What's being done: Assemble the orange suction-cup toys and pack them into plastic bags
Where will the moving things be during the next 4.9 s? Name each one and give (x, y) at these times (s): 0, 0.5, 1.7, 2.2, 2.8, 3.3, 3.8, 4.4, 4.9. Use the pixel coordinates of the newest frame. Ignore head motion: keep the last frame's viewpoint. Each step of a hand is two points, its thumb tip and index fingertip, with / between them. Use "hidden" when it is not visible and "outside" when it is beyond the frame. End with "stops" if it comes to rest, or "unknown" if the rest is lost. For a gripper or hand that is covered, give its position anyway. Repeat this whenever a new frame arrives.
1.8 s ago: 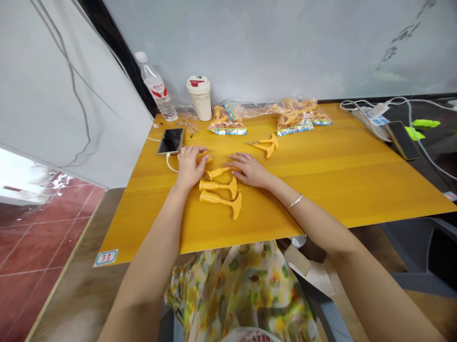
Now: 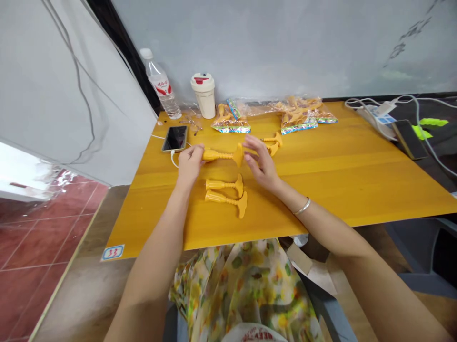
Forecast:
orange T-handle corkscrew: (233, 155) (253, 148) (265, 156) stops
orange T-handle corkscrew: (234, 185) (234, 185) (239, 182) (246, 165) (255, 160) (249, 161) (248, 159) (248, 160) (247, 155)
orange tube sleeve: (210, 154) (185, 139) (199, 145) hidden hidden (206, 147) stops
orange tube sleeve: (215, 184) (215, 184) (215, 184) (230, 163) (238, 159) (232, 159) (226, 157) (227, 164) (224, 160)
left hand: (204, 146)/(201, 157) (181, 139)/(178, 143) (196, 150)/(195, 140) (213, 150)/(212, 141) (217, 164)/(211, 144) (231, 162)/(232, 155) (219, 149)/(221, 156) (224, 152)/(220, 166) (218, 149)/(213, 163)
right hand: (246, 157)/(235, 149) (258, 153)/(250, 157) (233, 184)/(227, 179) (245, 167)/(241, 164) (252, 162)/(249, 159) (247, 163)/(243, 157) (249, 161)/(243, 164) (252, 161)/(250, 169) (248, 158)/(244, 147)

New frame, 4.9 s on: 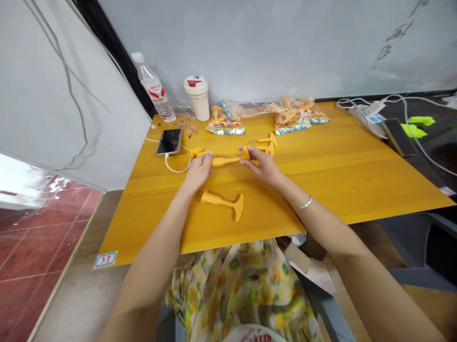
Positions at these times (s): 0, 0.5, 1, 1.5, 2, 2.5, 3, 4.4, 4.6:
orange T-handle corkscrew: (240, 157) (280, 130) (279, 136) (270, 139) (269, 141) stops
orange T-handle corkscrew: (235, 205) (235, 205) (235, 205) (235, 205) (235, 205) (243, 177) (232, 170) (241, 159) (246, 162)
orange tube sleeve: (218, 161) (212, 167) stops
orange tube sleeve: (211, 199) (211, 199) (211, 199) (211, 199) (211, 199) (222, 172) (208, 165) (186, 153) (198, 154)
left hand: (212, 151)/(207, 165) (214, 168)/(211, 165) (208, 164)/(210, 158) (209, 164)/(211, 157) (208, 162)/(210, 155) (225, 164)/(225, 166) (213, 153)/(206, 163) (191, 140)/(191, 154) (204, 150)/(196, 151)
right hand: (242, 160)/(238, 149) (279, 131)/(281, 123) (280, 132)/(280, 126) (274, 137)/(276, 132) (251, 151)/(246, 149) (235, 179)/(236, 177) (232, 171)/(232, 168) (242, 165)/(237, 165) (248, 173)/(246, 170)

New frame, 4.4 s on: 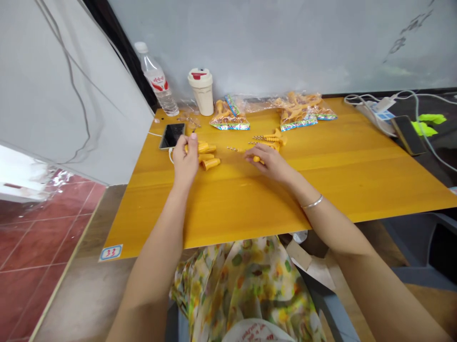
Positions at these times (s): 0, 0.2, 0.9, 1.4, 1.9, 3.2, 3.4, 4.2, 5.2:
orange T-handle corkscrew: (250, 154) (253, 158) (262, 163) (262, 163) (262, 163) (262, 163) (262, 163) (262, 163) (254, 163)
orange tube sleeve: (191, 147) (203, 149) hidden hidden (207, 156) (207, 156) (207, 156) (207, 156) hidden
left hand: (196, 134)/(196, 149) (209, 145)/(201, 146) (220, 173)/(217, 168) (223, 170)/(220, 165) (197, 143)/(191, 137) (259, 173)/(257, 177) (233, 150)/(245, 164) unknown
right hand: (248, 161)/(242, 161) (253, 170)/(250, 167) (279, 145)/(280, 137) (277, 144)/(279, 141) (287, 132)/(290, 122) (235, 189)/(229, 189) (226, 185)/(222, 182) (231, 172)/(226, 173) (255, 174)/(252, 171)

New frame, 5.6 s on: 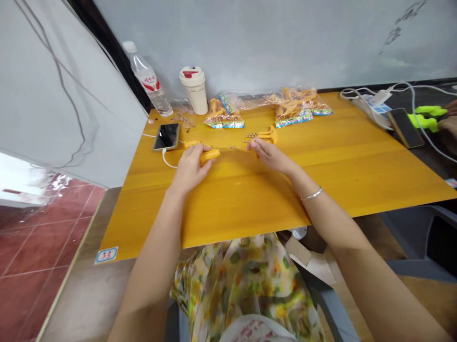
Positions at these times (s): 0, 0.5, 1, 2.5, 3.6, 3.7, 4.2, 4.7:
orange T-handle corkscrew: (250, 147) (253, 149) (245, 155) (245, 152) (251, 157) (253, 159) (246, 181) (247, 185)
orange tube sleeve: (210, 155) (214, 155) (219, 158) (216, 156) (223, 159) (223, 164) (224, 182) (223, 189)
left hand: (212, 160)/(210, 153) (219, 159)/(216, 152) (226, 163)/(222, 154) (225, 160)/(221, 153) (229, 163)/(224, 158) (231, 169)/(224, 165) (227, 188)/(220, 183) (210, 164)/(204, 158)
right hand: (251, 143)/(249, 152) (264, 125)/(253, 145) (251, 136)/(241, 145) (244, 145)/(249, 172) (245, 140)/(250, 167) (245, 143)/(253, 169) (266, 144)/(269, 144) (259, 155)/(262, 151)

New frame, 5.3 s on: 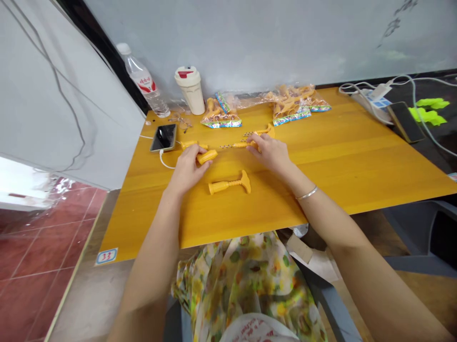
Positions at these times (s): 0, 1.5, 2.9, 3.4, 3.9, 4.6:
orange T-handle corkscrew: (244, 144) (233, 146) (234, 174) stops
orange T-handle corkscrew: hidden hidden (260, 141) (250, 145) (241, 147) (236, 157)
orange tube sleeve: hidden hidden (197, 157) (209, 157) stops
orange tube sleeve: (207, 156) (209, 153) (216, 179) stops
left hand: (210, 162)/(206, 156) (215, 157)/(213, 149) (199, 161)/(196, 153) (211, 160)/(209, 154) (214, 159)/(210, 153) (218, 159)/(216, 152)
right hand: (250, 146)/(250, 142) (243, 148)/(236, 137) (263, 145)/(267, 139) (254, 148)/(256, 143) (246, 149)/(245, 144) (238, 150)/(239, 164)

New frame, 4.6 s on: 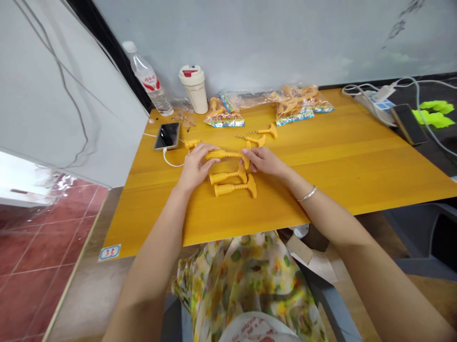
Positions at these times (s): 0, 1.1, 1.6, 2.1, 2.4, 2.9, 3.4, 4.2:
orange T-handle corkscrew: (256, 141) (256, 141) (255, 140) (257, 139) (256, 143) (251, 147) (242, 148) (246, 144)
orange T-handle corkscrew: (240, 156) (234, 144) (236, 159) stops
orange tube sleeve: (216, 154) (212, 153) (218, 167) stops
orange tube sleeve: (204, 146) (204, 146) (203, 146) (205, 150) (211, 147) (213, 149) (217, 149) (221, 153)
left hand: (222, 158)/(219, 151) (218, 156)/(214, 152) (203, 150)/(201, 147) (203, 154)/(203, 147) (211, 153)/(210, 145) (214, 155)/(213, 148) (221, 154)/(218, 145) (224, 156)/(221, 150)
right hand: (242, 149)/(242, 163) (252, 133)/(250, 151) (255, 151)/(253, 136) (256, 142)/(255, 144) (267, 126)/(258, 139) (260, 130)/(252, 144) (253, 147)/(243, 149) (243, 148)/(243, 120)

